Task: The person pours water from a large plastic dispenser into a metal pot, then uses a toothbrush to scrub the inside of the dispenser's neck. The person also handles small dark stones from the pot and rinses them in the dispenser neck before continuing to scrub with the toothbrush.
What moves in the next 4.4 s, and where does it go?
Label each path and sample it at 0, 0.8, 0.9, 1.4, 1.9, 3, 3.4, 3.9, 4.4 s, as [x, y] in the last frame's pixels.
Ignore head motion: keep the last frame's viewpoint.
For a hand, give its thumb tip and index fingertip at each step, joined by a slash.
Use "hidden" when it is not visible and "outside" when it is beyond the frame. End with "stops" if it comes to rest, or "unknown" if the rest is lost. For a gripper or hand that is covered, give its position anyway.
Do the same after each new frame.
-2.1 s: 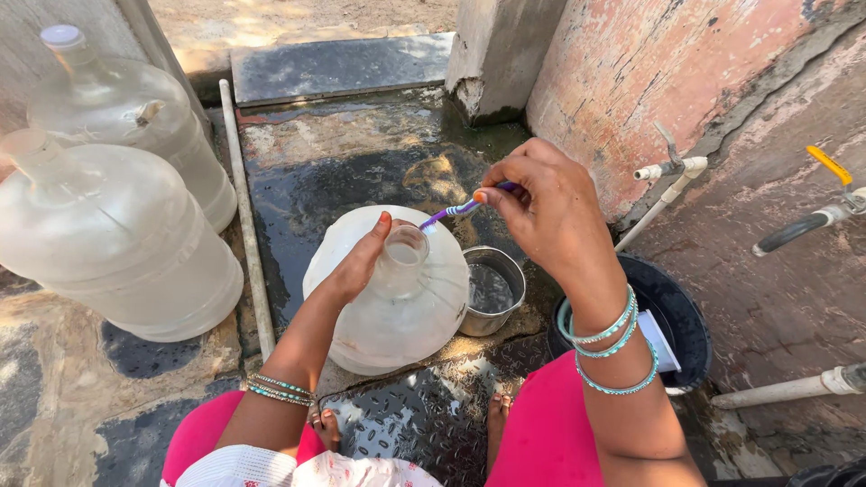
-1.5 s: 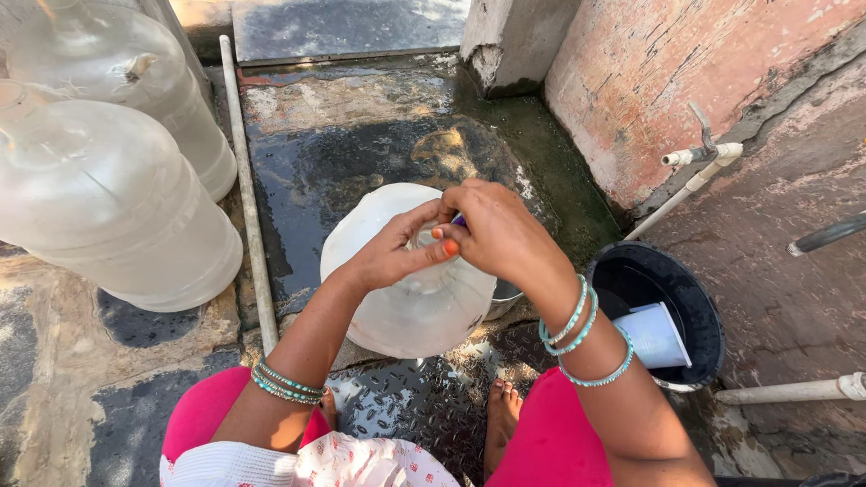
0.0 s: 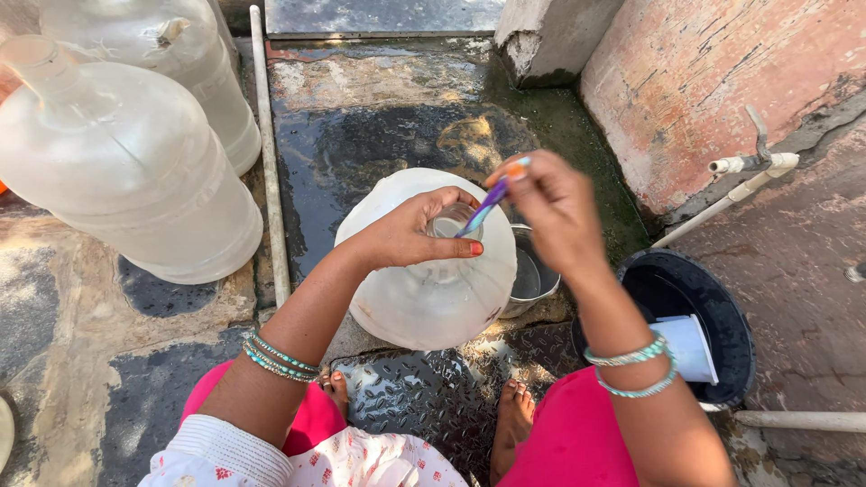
purple and teal toothbrush: [489, 202] [486, 211] [466, 220] [468, 213] [483, 205] [471, 213] [527, 197] [535, 191] [521, 210]
left hand: [479, 254]/[484, 217] [478, 276]/[482, 225] [478, 274]/[485, 216] [477, 271]/[484, 214] [473, 272]/[479, 219] stops
right hand: [515, 169]/[498, 182] [515, 177]/[503, 190] [480, 184]/[474, 196] [487, 181]/[479, 193] [505, 176]/[492, 189] [496, 183]/[487, 196] [573, 159]/[549, 172] [588, 140]/[563, 158] [558, 177]/[536, 198]

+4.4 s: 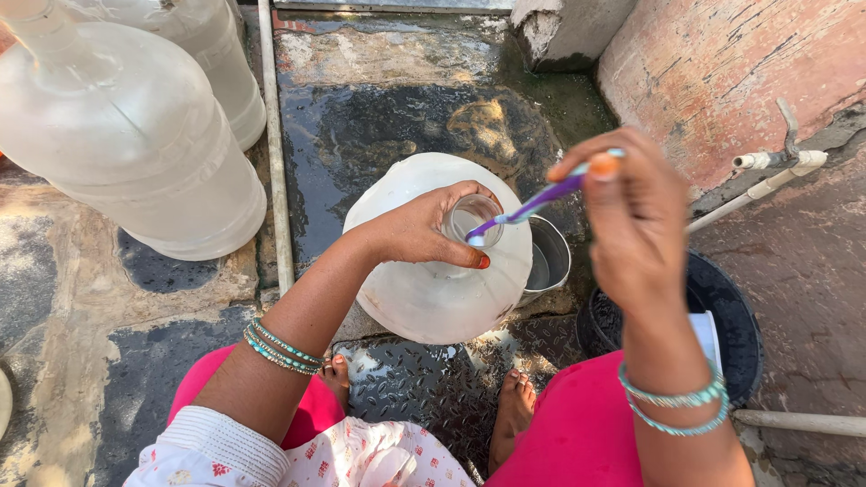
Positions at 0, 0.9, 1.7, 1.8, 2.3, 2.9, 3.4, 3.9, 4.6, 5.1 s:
purple and teal toothbrush: [541, 199] [475, 233] [529, 227] [554, 235] [489, 238] [453, 249] [469, 243] [475, 210] [551, 243] [544, 230]
large translucent plastic water jug: [438, 249] [437, 257] [438, 258] [439, 259] [439, 262] [439, 268] [442, 263] [439, 251] stops
left hand: [481, 268]/[499, 214] [479, 285]/[502, 227] [465, 287]/[491, 239] [467, 291]/[493, 242] [465, 300]/[497, 244] [461, 311]/[478, 274] [471, 298]/[493, 242] [474, 272]/[487, 190] [440, 288]/[494, 243] [435, 281]/[487, 236]
right hand: [585, 166]/[557, 187] [477, 188]/[480, 209] [567, 200]/[544, 216] [591, 205]/[559, 217] [505, 205]/[500, 218] [466, 264]/[469, 247] [469, 201]/[472, 220] [489, 178]/[486, 197] [573, 196]/[550, 210] [594, 187]/[565, 201]

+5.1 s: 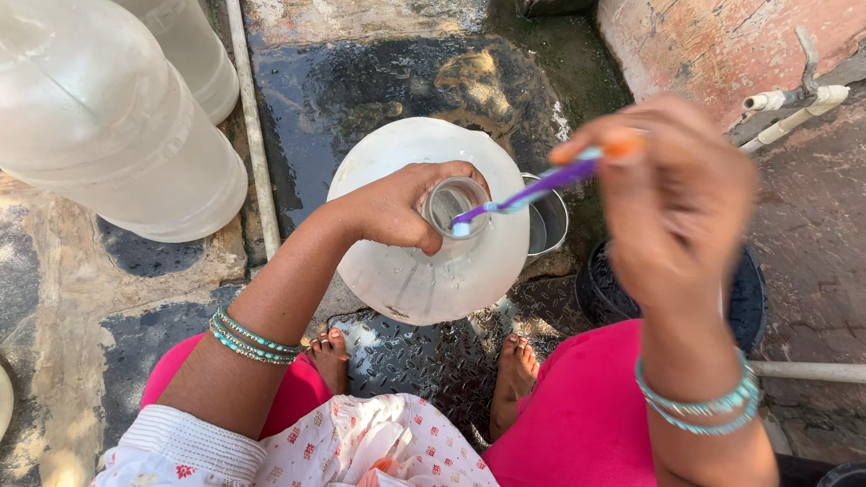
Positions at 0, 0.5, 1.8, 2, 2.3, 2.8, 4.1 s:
purple and teal toothbrush: [532, 192] [496, 188] [469, 183] [461, 166] [476, 176] [527, 195] [472, 168]
left hand: [426, 250]/[478, 200] [426, 248]/[472, 198] [451, 247]/[472, 192] [484, 218]/[456, 147] [472, 236]/[475, 164] [464, 251]/[481, 193] [457, 226]/[472, 171]
right hand: [585, 141]/[554, 158] [534, 147]/[519, 170] [487, 137]/[476, 165] [497, 128]/[474, 146] [492, 136]/[480, 162] [605, 139]/[563, 159] [491, 127]/[479, 138]

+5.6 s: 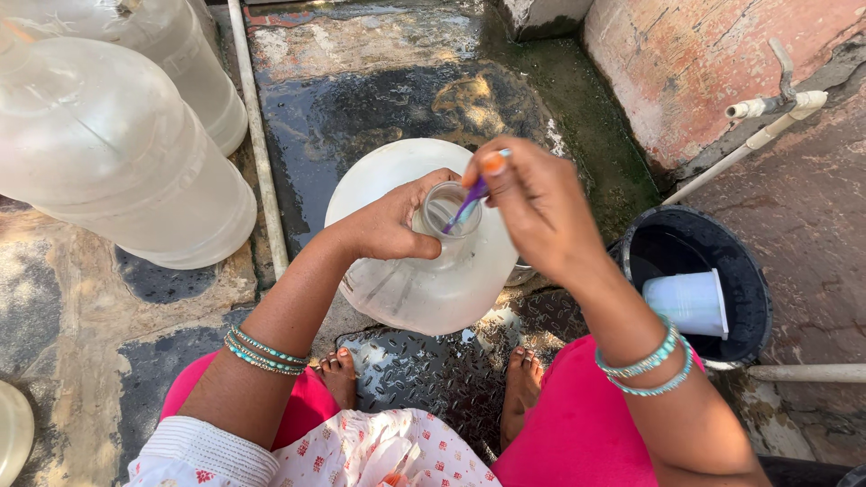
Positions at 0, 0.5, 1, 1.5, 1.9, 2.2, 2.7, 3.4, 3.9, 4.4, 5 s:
purple and teal toothbrush: [472, 198] [456, 214] [453, 215] [473, 207] [512, 213] [454, 219] [452, 220] [448, 223] hidden hidden [413, 216]
left hand: [434, 251]/[466, 205] [429, 254]/[472, 191] [433, 257]/[470, 198] [432, 256]/[469, 210] [425, 257]/[463, 213] [422, 260]/[463, 199] [407, 260]/[446, 204] [403, 271]/[439, 207] [412, 274]/[441, 219] [409, 275]/[434, 221] [411, 278]/[435, 233]
right hand: [491, 162]/[478, 187] [459, 179]/[466, 180] [461, 182]/[464, 188] [486, 178]/[481, 180] [536, 183]/[532, 190] [451, 182]/[458, 183] [427, 202]/[431, 195] [439, 194]/[447, 188] [421, 204]/[430, 200] [408, 211]/[415, 204] [416, 210]/[428, 207]

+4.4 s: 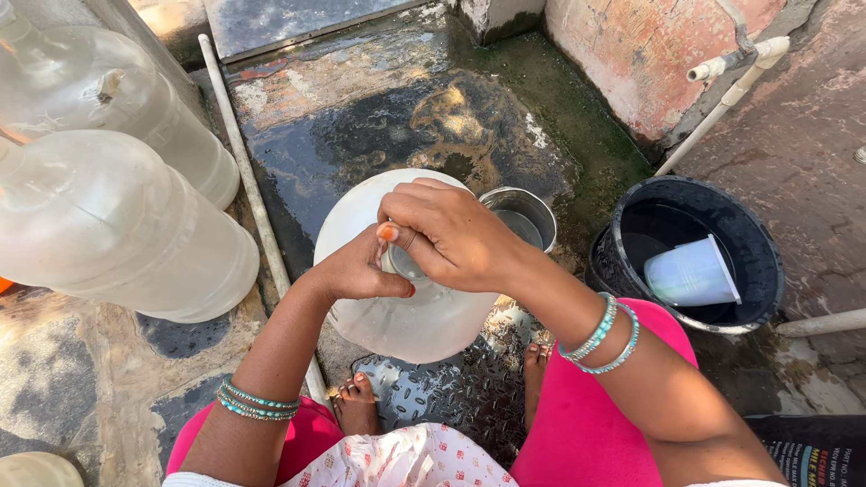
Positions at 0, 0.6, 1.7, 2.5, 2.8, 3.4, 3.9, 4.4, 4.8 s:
purple and teal toothbrush: hidden [388, 235] [416, 237] [431, 216] [433, 212] [438, 209] [427, 221] [493, 198] [464, 198]
large translucent plastic water jug: [406, 266] [409, 269] [404, 261] [416, 247] [419, 243] [415, 240] [412, 256] [421, 250] [419, 251]
left hand: [408, 290]/[424, 233] [411, 293]/[428, 245] [430, 287]/[426, 211] [374, 237]/[382, 168] [408, 250]/[382, 172] [404, 223]/[387, 176] [446, 261]/[417, 158] [444, 271]/[448, 206] [440, 278]/[449, 208]
right hand: [379, 231]/[387, 223] [388, 229]/[402, 224] [411, 219]/[411, 210] [425, 192]/[432, 195] [431, 194]/[439, 196] [439, 198]/[443, 197] [425, 208]/[433, 208] [515, 156]/[504, 175] [476, 157]/[474, 173]

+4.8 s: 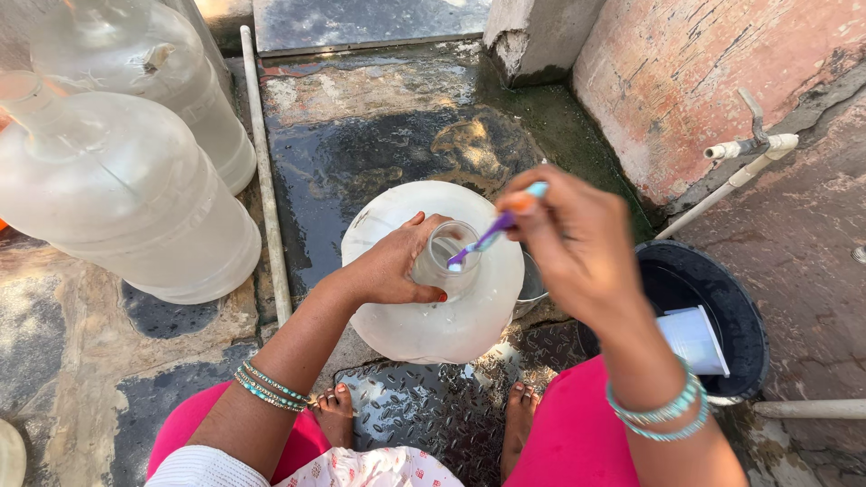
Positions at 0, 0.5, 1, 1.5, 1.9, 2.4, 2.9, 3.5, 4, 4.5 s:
purple and teal toothbrush: [492, 230] [467, 237] [458, 249] [459, 249] [501, 258] [499, 264] [493, 261] [447, 246] [466, 242] [460, 253]
large translucent plastic water jug: [433, 273] [429, 274] [426, 277] [425, 279] [431, 278] [432, 280] [431, 276] [408, 272] [420, 278] [416, 275]
left hand: [442, 303]/[462, 236] [430, 314]/[443, 220] [427, 327]/[441, 224] [424, 330]/[437, 225] [426, 328]/[444, 225] [430, 317]/[447, 225] [460, 299]/[447, 226] [437, 282]/[447, 214] [442, 298]/[462, 232] [436, 298]/[458, 237]
right hand: [512, 194]/[504, 208] [471, 205]/[474, 210] [450, 215]/[463, 225] [466, 219]/[469, 225] [515, 238]/[517, 244] [529, 250]/[514, 257] [514, 252]/[503, 255] [452, 228]/[452, 229] [478, 210]/[472, 223] [465, 221]/[466, 231]

